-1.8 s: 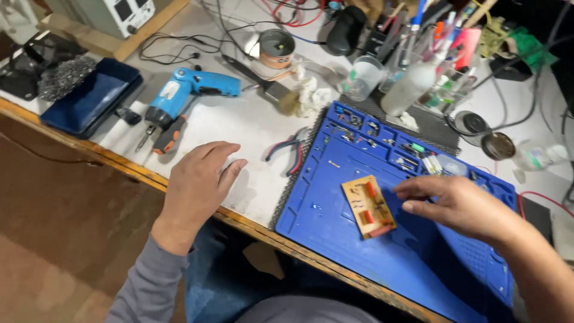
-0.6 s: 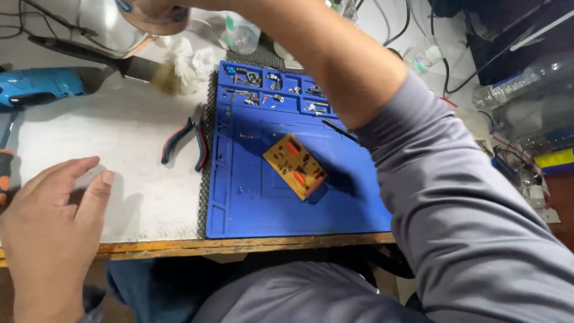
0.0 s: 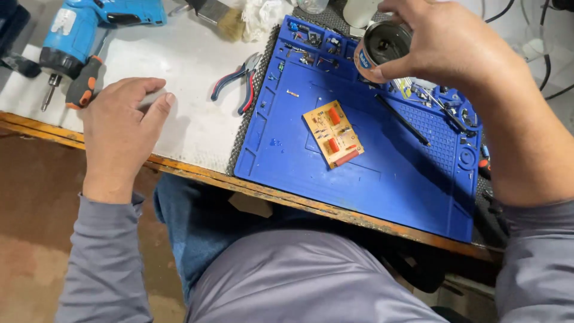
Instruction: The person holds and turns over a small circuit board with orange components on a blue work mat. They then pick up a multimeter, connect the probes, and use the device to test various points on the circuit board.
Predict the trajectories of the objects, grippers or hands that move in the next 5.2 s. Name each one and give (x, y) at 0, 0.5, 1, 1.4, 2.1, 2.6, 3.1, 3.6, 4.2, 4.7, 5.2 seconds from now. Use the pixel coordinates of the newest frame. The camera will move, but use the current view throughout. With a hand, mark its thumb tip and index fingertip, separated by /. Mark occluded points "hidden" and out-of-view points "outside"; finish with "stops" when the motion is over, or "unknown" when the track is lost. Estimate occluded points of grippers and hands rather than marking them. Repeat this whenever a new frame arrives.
open metal tin can: (384, 51) (338, 52) (342, 45) (343, 39) (347, 35) stops
black and red digital multimeter: hidden hidden hidden hidden hidden hidden hidden hidden (45, 94) (52, 97) (84, 101)
left hand: (169, 96)/(160, 83) (169, 97)/(159, 88) (168, 99)/(158, 87) (167, 100)/(157, 87) (160, 86)/(149, 71) (162, 81)/(149, 62) (147, 82)/(137, 66) (74, 61)/(82, 38) (12, 109)/(24, 73) (23, 106)/(36, 72) (74, 104)/(69, 71)
right hand: (372, 80)/(389, 18) (330, 78)/(339, 16) (332, 73)/(340, 10) (334, 64)/(345, 3) outside outside unknown

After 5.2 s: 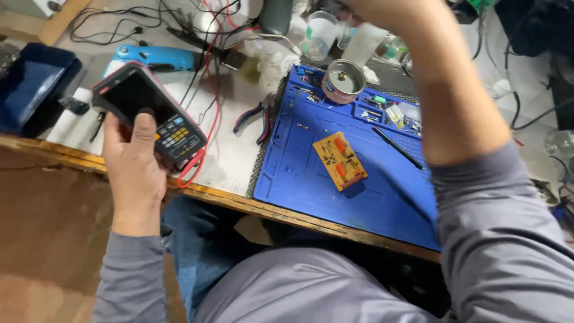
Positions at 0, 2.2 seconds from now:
black and red digital multimeter: (151, 115) outside
left hand: (148, 115)/(139, 94) outside
right hand: (336, 7)/(340, 9) outside

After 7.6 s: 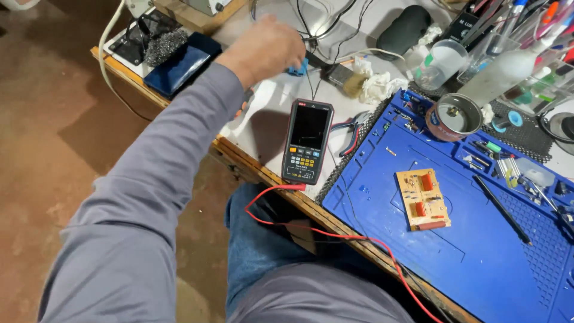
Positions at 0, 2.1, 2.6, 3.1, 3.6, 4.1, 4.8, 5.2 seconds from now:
red test probe with lead: hidden hidden (364, 244) (366, 244) (364, 244) (360, 243) (426, 286) (405, 288)
gray test probe with black lead: hidden hidden (375, 249) (373, 248) (368, 246) (369, 246) (437, 279) (417, 286)
left hand: (296, 58)/(297, 54) (327, 165)/(304, 129) (326, 155)/(301, 125) (327, 155)/(299, 125) (324, 154)/(297, 124) (340, 164)/(330, 136) (339, 173)/(340, 165) (342, 169)/(342, 171)

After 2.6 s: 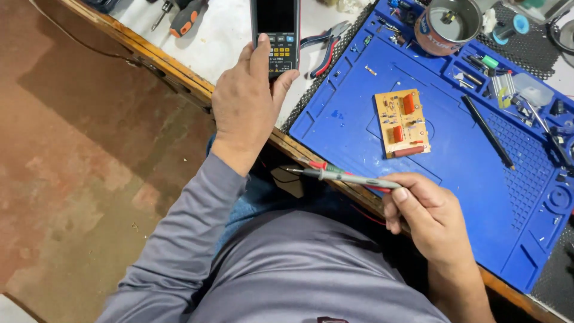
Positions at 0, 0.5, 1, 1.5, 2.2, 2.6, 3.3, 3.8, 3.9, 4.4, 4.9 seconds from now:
red test probe with lead: (339, 174) (341, 174) (338, 173) (334, 172) (404, 215) (382, 217) (381, 208) (380, 204) (377, 207) stops
gray test probe with black lead: (350, 179) (348, 178) (342, 175) (344, 175) (417, 207) (395, 215) (390, 202) (390, 197) (388, 200) stops
left hand: (295, 74)/(260, 36) (295, 74)/(258, 36) (293, 73)/(257, 36) (306, 79)/(288, 40) (310, 95)/(311, 86) (314, 91)/(313, 93) outside (353, 51)/(347, 46) (339, 65)/(332, 63) (321, 83)/(320, 80) (319, 93)/(315, 95)
right hand: (400, 191)/(385, 183) (395, 191)/(379, 184) (389, 191)/(375, 182) (390, 193)/(374, 186) (460, 203)/(438, 202) (438, 209)/(419, 212) (439, 202)/(416, 208) (437, 201)/(415, 204) stops

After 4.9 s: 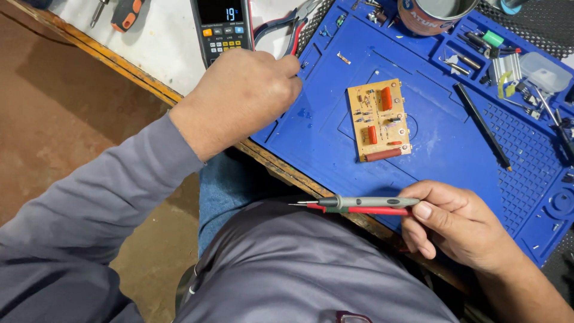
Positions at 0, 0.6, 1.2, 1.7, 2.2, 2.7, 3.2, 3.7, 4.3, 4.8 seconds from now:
red test probe with lead: (356, 209) (358, 205) (356, 211) (365, 210) (383, 165) (342, 204) (275, 207) (233, 115) (244, 96) (239, 99)
gray test probe with black lead: (366, 202) (368, 197) (362, 205) (360, 201) (395, 151) (358, 173) (458, 171) (447, 170) (471, 154) (465, 152)
right hand: (421, 206)/(398, 206) (422, 204)/(398, 201) (420, 213)/(396, 214) (423, 210)/(398, 209) (445, 186)/(422, 177) (408, 226)/(385, 194) (435, 208)/(447, 187) (420, 187)/(441, 166) (459, 178)/(461, 162) (456, 168)/(457, 151)

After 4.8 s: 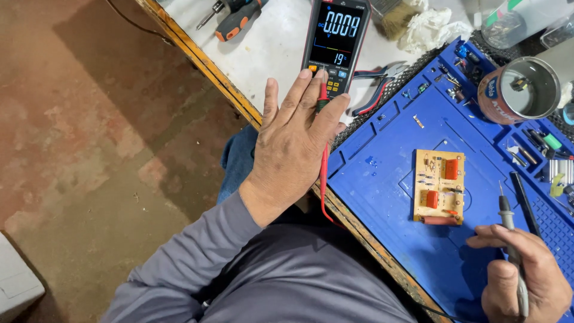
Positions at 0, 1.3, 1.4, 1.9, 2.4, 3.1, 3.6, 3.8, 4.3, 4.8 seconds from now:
red test probe with lead: (324, 135) (326, 132) (326, 133) (327, 135) (326, 136) (326, 137) (327, 135) (328, 135) (330, 139) (380, 231)
gray test probe with black lead: (512, 242) (505, 243) (505, 244) (505, 243) (506, 242) (505, 243) (504, 240) (506, 240) (507, 238) (491, 236)
left hand: (341, 128)/(342, 96) (342, 122)/(341, 91) (343, 122)/(342, 90) (344, 125)/(342, 92) (345, 126)/(343, 91) (346, 127)/(343, 92) (346, 126)/(344, 90) (346, 125)/(344, 89) (350, 128)/(348, 92) (413, 219)/(431, 191)
right hand: (503, 255)/(502, 239) (490, 254)/(491, 229) (490, 255)/(490, 230) (489, 253)/(491, 229) (491, 252)/(492, 228) (493, 252)/(492, 230) (494, 247)/(492, 224) (494, 248)/(493, 225) (490, 242)/(492, 223) (454, 233)/(476, 220)

